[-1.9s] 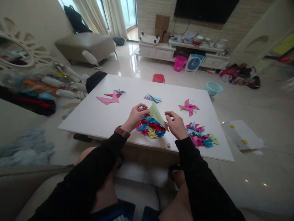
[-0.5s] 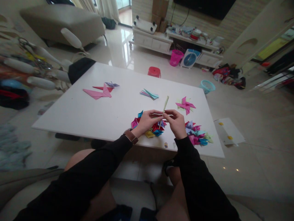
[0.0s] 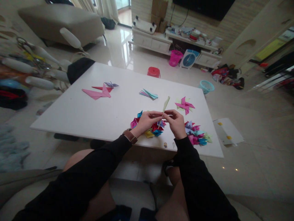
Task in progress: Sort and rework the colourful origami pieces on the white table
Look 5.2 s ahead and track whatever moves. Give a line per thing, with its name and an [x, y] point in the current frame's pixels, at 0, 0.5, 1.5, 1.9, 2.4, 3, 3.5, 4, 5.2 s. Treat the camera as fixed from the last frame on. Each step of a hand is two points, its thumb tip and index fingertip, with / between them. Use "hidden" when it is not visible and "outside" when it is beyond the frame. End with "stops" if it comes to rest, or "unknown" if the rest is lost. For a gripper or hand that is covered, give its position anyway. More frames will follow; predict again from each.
right hand: [162, 113]/[164, 113] [162, 114]/[163, 114] [161, 115]/[165, 111] [162, 115]/[167, 110] [165, 111]/[165, 113] [163, 113]/[165, 114] [164, 112]/[167, 112] [163, 113]/[165, 114] [167, 111]/[172, 110]

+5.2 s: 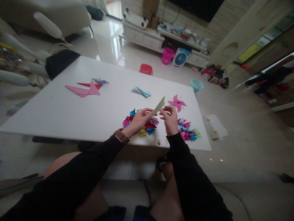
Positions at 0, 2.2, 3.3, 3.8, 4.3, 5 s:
light green paper plane: [159, 107] [143, 92] stops
pink paper plane: [94, 88] [94, 88] [93, 87] [137, 103] [147, 111] [150, 113]
left hand: [156, 112]/[155, 112] [125, 107]/[129, 105] [107, 91]/[109, 90] [126, 101]/[127, 98] [144, 106]/[145, 108] [152, 114]/[151, 112]
right hand: [160, 108]/[165, 108] [148, 89]/[150, 87] [91, 89]/[96, 87] [139, 108]/[145, 109] [151, 114]/[154, 111] [148, 116]/[150, 115]

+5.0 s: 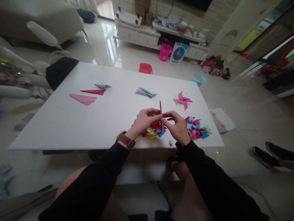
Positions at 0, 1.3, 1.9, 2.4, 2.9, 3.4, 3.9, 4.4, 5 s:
right hand: [161, 118]/[162, 117] [160, 119]/[162, 117] [160, 119]/[162, 117] [160, 119]/[162, 117] [160, 119]/[162, 117] [160, 119]/[162, 117] [160, 119]/[162, 117] [162, 119]/[163, 117] [161, 127]/[172, 131]

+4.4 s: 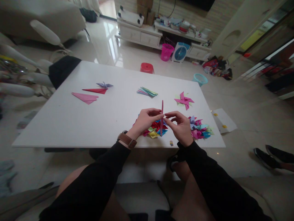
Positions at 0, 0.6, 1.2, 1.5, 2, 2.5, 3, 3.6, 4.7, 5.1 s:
right hand: [164, 118]/[165, 117] [163, 126]/[174, 130] [162, 132]/[170, 134] [162, 132]/[170, 135] [162, 131]/[171, 136] [163, 130]/[170, 136] [164, 130]/[170, 136] [163, 130]/[169, 137] stops

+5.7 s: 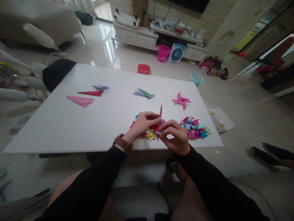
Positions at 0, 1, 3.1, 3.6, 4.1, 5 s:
pink paper plane: [160, 119] [151, 94] [150, 92] stops
pink paper plane: [80, 101] [80, 101] hidden [150, 109] [155, 109] [153, 115]
left hand: [164, 120]/[161, 119] [139, 107]/[137, 107] [102, 95]/[100, 92] [144, 106]/[146, 104] [156, 105]/[157, 105] [155, 110]/[156, 110]
right hand: [158, 133]/[163, 140] [160, 96]/[159, 96] unknown

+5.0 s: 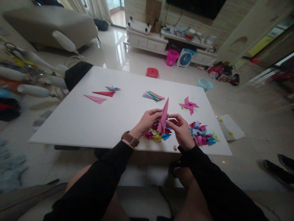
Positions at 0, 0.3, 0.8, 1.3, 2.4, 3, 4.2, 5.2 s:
right hand: [166, 121]/[168, 118] [165, 122]/[167, 118] [167, 121]/[169, 118] [170, 119]/[171, 119] [172, 119]/[173, 119] [170, 118]/[171, 119] [165, 123]/[169, 119] [166, 123]/[169, 120]

